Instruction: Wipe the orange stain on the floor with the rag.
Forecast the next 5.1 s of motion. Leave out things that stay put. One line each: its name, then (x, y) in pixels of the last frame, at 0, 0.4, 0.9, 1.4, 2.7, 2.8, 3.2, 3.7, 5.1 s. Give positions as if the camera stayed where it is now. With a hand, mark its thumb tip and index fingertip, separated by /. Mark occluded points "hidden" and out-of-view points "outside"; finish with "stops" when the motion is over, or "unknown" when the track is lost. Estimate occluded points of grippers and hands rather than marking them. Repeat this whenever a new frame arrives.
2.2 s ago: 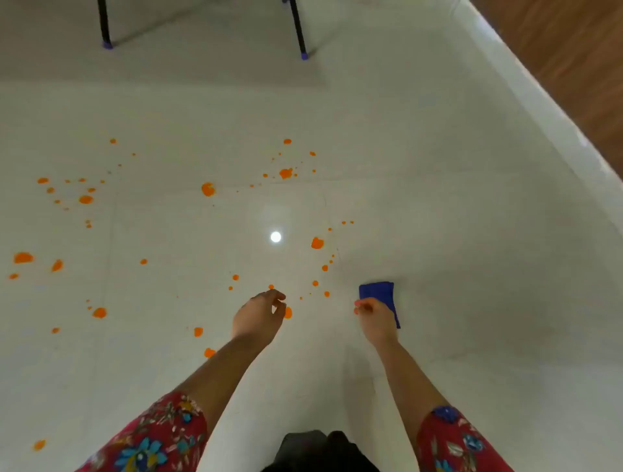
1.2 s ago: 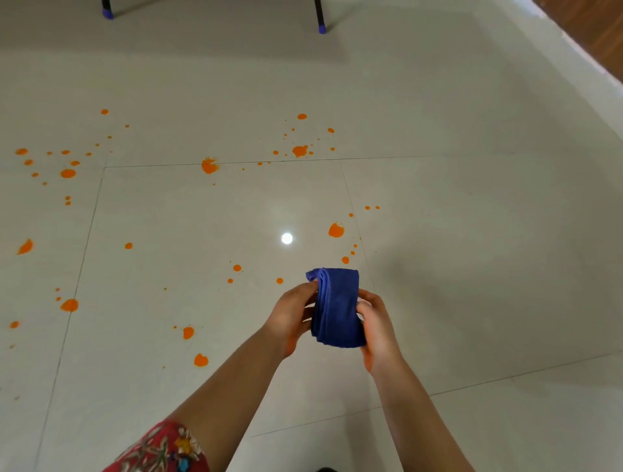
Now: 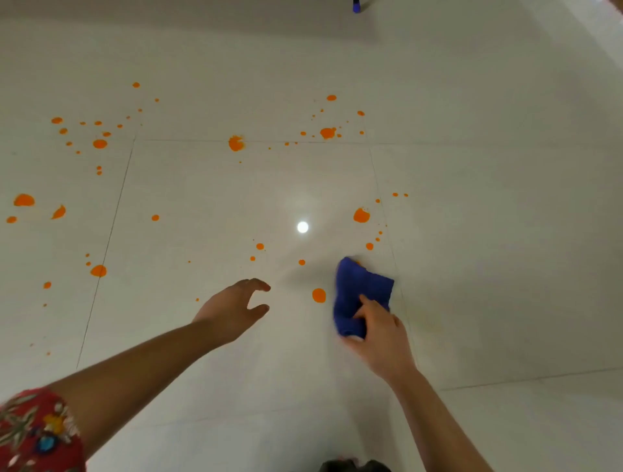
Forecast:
blue rag: (361, 299) (370, 326) (364, 313) (378, 299) (285, 253) (299, 284) (285, 229) (289, 235) (260, 262)
left hand: (266, 300)/(269, 283) (290, 303)/(275, 259) (291, 321)/(278, 269) (288, 328)/(278, 281) (226, 276)/(213, 252) (224, 273)/(212, 250) (221, 271)/(215, 249) (204, 292)/(201, 263) (150, 349)/(130, 297)
right hand: (339, 332)/(350, 314) (346, 324)/(355, 300) (349, 308)/(349, 284) (364, 292)/(367, 271) (267, 253)/(266, 232) (282, 289)/(276, 263) (264, 226)/(268, 204) (269, 233)/(273, 212) (241, 263)/(236, 241)

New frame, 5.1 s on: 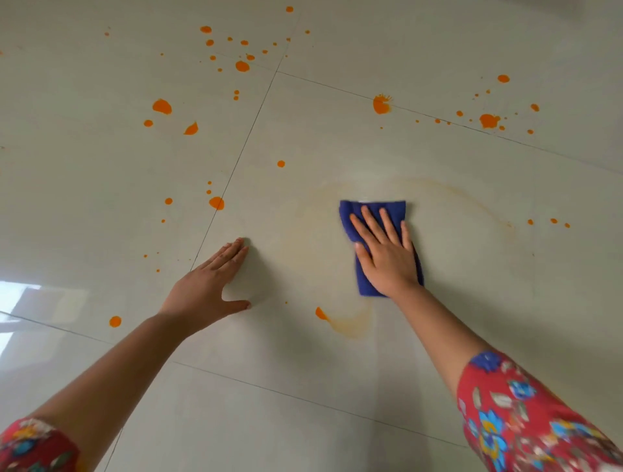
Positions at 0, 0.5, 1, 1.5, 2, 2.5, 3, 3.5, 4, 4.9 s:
blue rag: (382, 247) (393, 254) (437, 298) (453, 307) (398, 290) (358, 279) (261, 273) (222, 293) (177, 276) (155, 323)
left hand: (252, 300)/(246, 241) (241, 291)/(249, 257) (285, 285)/(288, 249) (315, 265)/(314, 225) (260, 297)/(258, 253) (198, 323)/(197, 272) (141, 284)/(134, 243) (92, 304)/(87, 263) (73, 325)/(48, 275) (55, 314)/(49, 276)
right hand: (360, 242)/(358, 215) (368, 254)/(366, 224) (414, 294)/(410, 263) (429, 298)/(431, 269) (376, 287)/(371, 257) (330, 280)/(330, 251) (238, 275)/(231, 244) (196, 304)/(191, 270) (154, 292)/(141, 266) (140, 346)/(112, 335)

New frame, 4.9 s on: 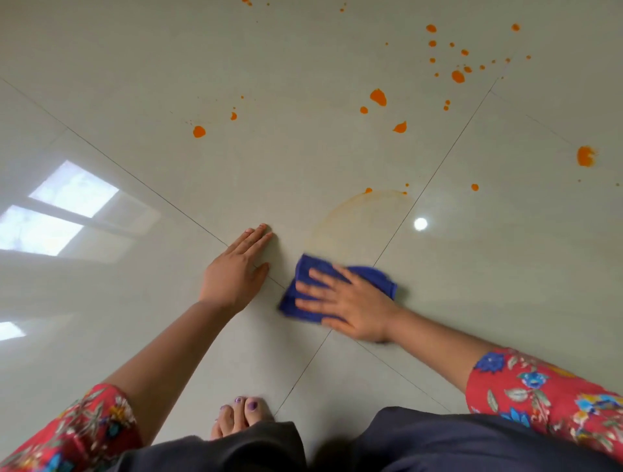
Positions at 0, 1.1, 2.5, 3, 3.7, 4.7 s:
blue rag: (338, 297) (410, 208) (247, 128) (256, 104) (224, 137) (323, 160)
left hand: (266, 261)/(269, 227) (306, 224)/(300, 187) (158, 167)/(142, 146) (158, 168)/(140, 145) (163, 170)/(149, 146) (197, 175)/(197, 152)
right hand: (322, 313)/(300, 294) (389, 200)/(394, 177) (226, 129)/(221, 108) (230, 98)/(234, 80) (199, 137)/(198, 115) (300, 155)/(311, 131)

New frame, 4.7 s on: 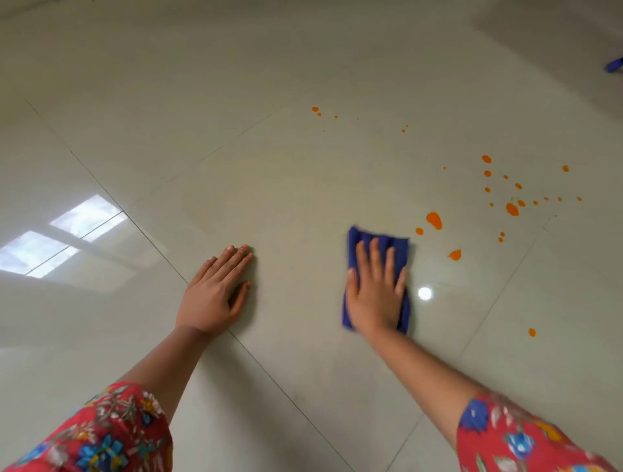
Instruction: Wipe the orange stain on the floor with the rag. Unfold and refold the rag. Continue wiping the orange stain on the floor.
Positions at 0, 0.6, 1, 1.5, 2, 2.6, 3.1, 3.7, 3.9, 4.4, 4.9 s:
blue rag: (377, 280) (403, 345) (499, 415) outside outside outside (552, 301) outside (615, 282) (515, 351) outside
left hand: (245, 281)/(248, 254) (323, 323)/(322, 304) (459, 363)/(488, 382) outside (524, 288)/(548, 302) outside (554, 245)/(516, 219) outside/(622, 247) (605, 220)/(591, 236) (471, 354)/(490, 327) (576, 288)/(593, 277)
right hand: (354, 272)/(366, 247) (410, 316)/(394, 308) (556, 372)/(506, 367) outside outside outside (604, 326)/(611, 311) outside outside (533, 393)/(524, 358) outside

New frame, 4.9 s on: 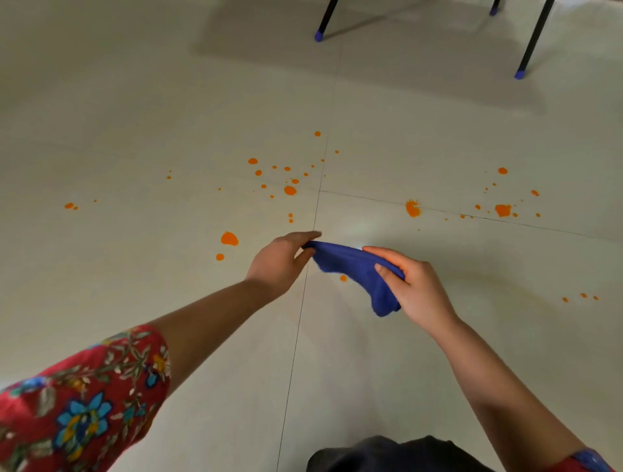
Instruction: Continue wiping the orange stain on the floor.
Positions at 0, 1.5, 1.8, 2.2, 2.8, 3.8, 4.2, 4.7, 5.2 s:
blue rag: (359, 270) (321, 268) (228, 260) (223, 266) (222, 220) (126, 239) (161, 179) (201, 177) (184, 176)
left hand: (307, 246)/(318, 228) (187, 274)/(169, 246) (171, 268)/(162, 246) (173, 268)/(161, 245) (148, 265)/(127, 239) (122, 271)/(53, 248) stops
right hand: (379, 267)/(365, 249) (303, 268)/(303, 243) (209, 269)/(196, 249) (201, 274)/(189, 253) (201, 222)/(201, 204) (102, 245)/(95, 229) (138, 178)/(142, 163) (179, 174)/(187, 158) (162, 172)/(169, 154)

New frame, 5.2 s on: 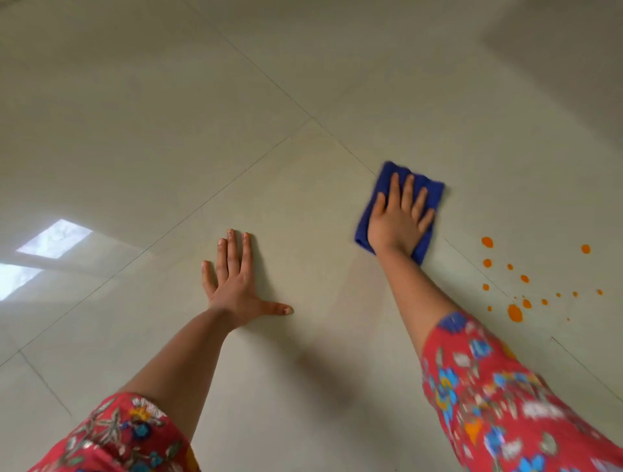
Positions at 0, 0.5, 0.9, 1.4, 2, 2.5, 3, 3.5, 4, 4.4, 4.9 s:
blue rag: (400, 213) (331, 267) (347, 304) (480, 411) (565, 369) (566, 347) (542, 329) (482, 365) (487, 361) (530, 440) outside
left hand: (298, 311)/(244, 232) (296, 311)/(241, 234) (290, 309)/(243, 236) (431, 312)/(415, 248) (442, 340)/(416, 258) (438, 346)/(419, 258) (437, 355)/(422, 259) (432, 356)/(423, 259) (428, 356)/(421, 258) (424, 353)/(420, 262) (440, 423)/(455, 378)
right hand: (381, 196)/(398, 176) (307, 264)/(304, 238) (322, 303)/(318, 272) (458, 397)/(458, 362) (545, 344)/(560, 323) (548, 321)/(566, 302) (523, 308)/(528, 285) (458, 351)/(459, 320) (464, 344)/(471, 315) (504, 415)/(519, 386) outside

